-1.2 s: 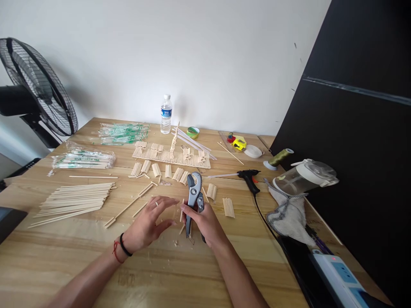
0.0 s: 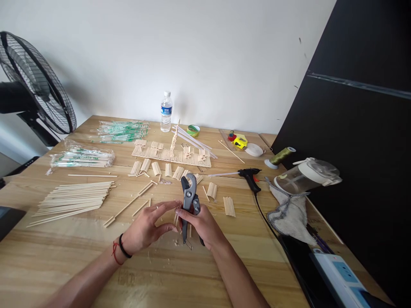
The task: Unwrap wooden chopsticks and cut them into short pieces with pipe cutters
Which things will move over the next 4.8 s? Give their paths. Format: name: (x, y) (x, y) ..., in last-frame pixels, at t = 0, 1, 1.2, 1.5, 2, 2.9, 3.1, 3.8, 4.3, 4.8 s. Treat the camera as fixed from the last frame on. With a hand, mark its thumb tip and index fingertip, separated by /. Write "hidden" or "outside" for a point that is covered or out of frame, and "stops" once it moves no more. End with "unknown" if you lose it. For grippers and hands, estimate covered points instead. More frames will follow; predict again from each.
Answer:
grey and black pipe cutter: (189, 200) (194, 197) (195, 198) (198, 196) (193, 200) (194, 200) (192, 202) (192, 201) (196, 198) (204, 194)
short chopstick piece: (175, 216) (176, 206) (177, 205) (178, 205) (174, 209) (173, 212) (171, 215) (172, 214) (177, 208) (185, 201)
short chopstick piece: (177, 218) (178, 208) (178, 207) (179, 207) (175, 211) (173, 213) (172, 217) (173, 216) (178, 210) (185, 203)
left hand: (177, 229)/(181, 203) (176, 212)/(174, 215) (175, 212)/(172, 215) (173, 209)/(171, 216) (178, 216)/(176, 221) (177, 221)/(174, 197) (179, 222)/(180, 201) (180, 223)/(186, 209) (175, 215)/(174, 218) (160, 196)/(159, 201)
right hand: (175, 208)/(179, 218) (179, 201)/(178, 207) (181, 200)/(180, 205) (182, 200)/(182, 204) (178, 204)/(181, 215) (177, 206)/(178, 211) (176, 208)/(178, 214) (176, 208)/(177, 214) (181, 202)/(182, 208) (189, 196)/(189, 200)

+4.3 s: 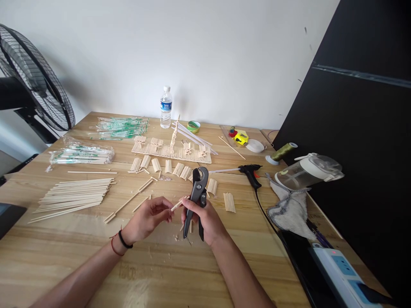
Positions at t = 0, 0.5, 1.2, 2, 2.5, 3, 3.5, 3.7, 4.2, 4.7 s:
grey and black pipe cutter: (196, 194) (204, 190) (209, 188) (202, 191) (193, 194) (187, 199) (189, 200) (188, 199) (194, 194) (201, 191)
short chopstick piece: (177, 204) (185, 197) (191, 193) (183, 200) (177, 206) (173, 214) (174, 216) (173, 215) (177, 209) (182, 204)
short chopstick piece: (178, 206) (186, 199) (193, 198) (185, 204) (176, 211) (173, 219) (174, 221) (173, 220) (178, 212) (183, 206)
left hand: (175, 211)/(174, 214) (160, 192)/(159, 197) (136, 176)/(135, 177) (156, 190)/(157, 193) (175, 209)/(174, 221) (173, 217)/(171, 231) (172, 219)/(171, 235) (172, 218)/(171, 233) (169, 212)/(160, 225) (157, 196)/(155, 201)
right hand: (181, 198)/(182, 204) (189, 192)/(189, 196) (194, 189)/(195, 194) (186, 194)/(187, 202) (177, 202)/(179, 212) (173, 209)/(176, 218) (174, 211)/(176, 220) (173, 210)/(176, 218) (179, 201)/(181, 207) (186, 196)/(186, 201)

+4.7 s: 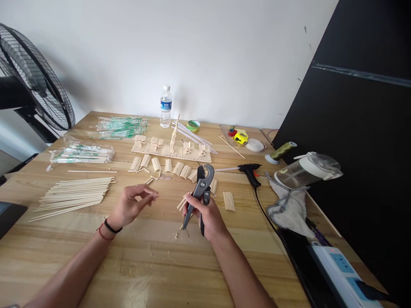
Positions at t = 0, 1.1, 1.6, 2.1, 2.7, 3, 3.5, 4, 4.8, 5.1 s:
grey and black pipe cutter: (201, 189) (204, 188) (204, 188) (204, 188) (207, 187) (219, 183) (224, 181) (224, 181) (235, 182) (245, 184)
short chopstick piece: (182, 202) (184, 200) (184, 200) (184, 200) (186, 198) (199, 189) (201, 188) (202, 187) (209, 187) (210, 201)
short chopstick piece: (183, 204) (186, 202) (186, 202) (186, 202) (188, 201) (201, 193) hidden hidden hidden (214, 202)
short chopstick piece: (182, 226) (182, 226) (182, 226) (182, 226) (182, 226) (182, 226) (182, 226) (196, 220) (196, 220) (199, 217)
left hand: (157, 194)/(155, 200) (132, 173)/(128, 176) (132, 175)/(130, 178) (134, 177)/(132, 179) (137, 179)/(135, 181) (169, 206)/(172, 209) (184, 229)/(196, 226) (185, 221)/(196, 223) (197, 237)/(205, 211) (197, 229)/(206, 215)
right hand: (185, 194)/(186, 199) (188, 192)/(188, 198) (188, 192)/(188, 198) (188, 193)/(188, 198) (191, 191)/(191, 197) (206, 184)/(205, 189) (208, 183)/(207, 188) (210, 183)/(210, 188) (221, 179)/(220, 184) (233, 178)/(232, 182)

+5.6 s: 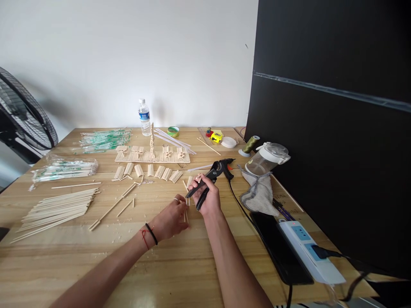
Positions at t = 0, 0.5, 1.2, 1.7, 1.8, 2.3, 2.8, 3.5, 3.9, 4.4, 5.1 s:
grey and black pipe cutter: (209, 178) (208, 177) (172, 197) (172, 198) (172, 197) (176, 191) (187, 225) (192, 231) stops
short chopstick piece: (186, 199) (185, 201) (167, 211) stops
short chopstick piece: (189, 199) (188, 201) (169, 212) stops
short chopstick piece: (185, 216) (179, 211) (156, 213) (164, 213) (164, 212) (160, 212) stops
short chopstick piece: (187, 217) (181, 212) (157, 214) (165, 213) (165, 213) (162, 212) stops
long wooden chopstick: hidden hidden hidden hidden hidden hidden hidden (61, 222) (146, 230) (173, 220) (157, 193)
chopstick with short pieces glued at both ends: (113, 207) (113, 207) (113, 207) (113, 207) (113, 207) (113, 207) (113, 207) (113, 207) (113, 207) (113, 207) (123, 214)
left hand: (187, 225)/(188, 216) (178, 220)/(182, 207) (155, 217)/(160, 211) (164, 217)/(167, 210) (164, 218)/(168, 207) (128, 197)/(128, 194) (64, 218)/(65, 217) (64, 221)/(66, 222) (134, 239)/(139, 243) (132, 205)/(132, 205) (138, 203)/(142, 211)
right hand: (200, 174)/(201, 177) (198, 175)/(197, 179) (167, 207)/(173, 212) (168, 208)/(172, 213) (168, 207)/(172, 212) (168, 195)/(177, 205) (186, 226)/(188, 228) (189, 238)/(194, 219) (188, 237)/(190, 217) (174, 214)/(170, 222) (154, 186)/(156, 193)

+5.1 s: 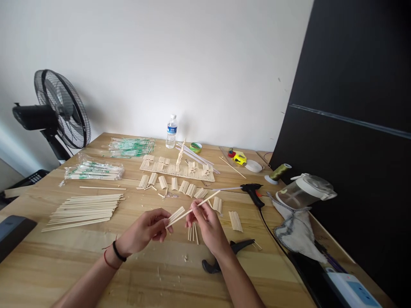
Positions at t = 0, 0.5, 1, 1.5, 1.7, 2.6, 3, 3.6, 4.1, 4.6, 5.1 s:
long wooden chopstick: (193, 210) (197, 211) (200, 210) (200, 211) (201, 211) (198, 209) (199, 209) (198, 209) (199, 210) (200, 209) (193, 206)
chopstick with short pieces glued at both ends: (157, 227) (163, 230) (163, 228) (164, 228) (164, 224) (167, 231) (168, 231) (165, 233) (164, 238) (165, 237) (160, 239)
left hand: (174, 218)/(173, 226) (176, 223)/(174, 232) (175, 221)/(170, 237) (175, 223)/(171, 234) (173, 221)/(169, 231) (178, 228)/(175, 236) (178, 227)/(176, 235) (175, 233)/(172, 236) (178, 232)/(175, 240) (180, 229)/(171, 246) (177, 226)/(171, 242)
right hand: (193, 202)/(191, 210) (197, 205)/(195, 212) (201, 203)/(198, 209) (198, 208)/(196, 214) (192, 211)/(191, 217) (189, 213)/(188, 213) (190, 213)/(189, 212) (188, 214)/(188, 213) (190, 214)/(191, 212) (189, 215)/(189, 210) (187, 215)/(186, 211)

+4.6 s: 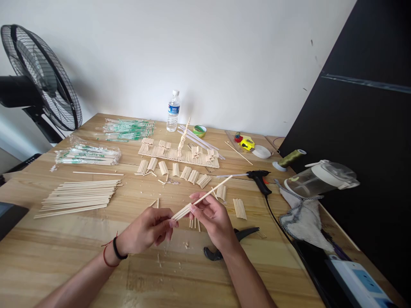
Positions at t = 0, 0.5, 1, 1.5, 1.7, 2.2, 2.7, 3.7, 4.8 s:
short chopstick piece: (190, 221) (190, 221) (190, 221) (190, 216) (185, 210) (178, 207) stops
long wooden chopstick: (203, 198) (196, 194) (188, 189) (186, 187) (183, 184) (181, 181) (180, 180) (181, 181) (177, 179)
chopstick with short pieces glued at both ends: (164, 227) (159, 229) (156, 230) (155, 232) (157, 235) (167, 239) stops
left hand: (180, 220)/(171, 236) (178, 215)/(171, 231) (176, 210)/(171, 224) (176, 209)/(169, 224) (176, 210)/(171, 219) (179, 213)/(178, 220) (181, 216)/(182, 221) (182, 215)/(181, 231) (181, 215)/(183, 228)
right hand: (191, 205)/(190, 199) (188, 205)/(187, 199) (189, 225)/(188, 203) (188, 225)/(188, 205) (183, 221)/(185, 200) (177, 219)/(179, 198) (176, 223)/(178, 195) stops

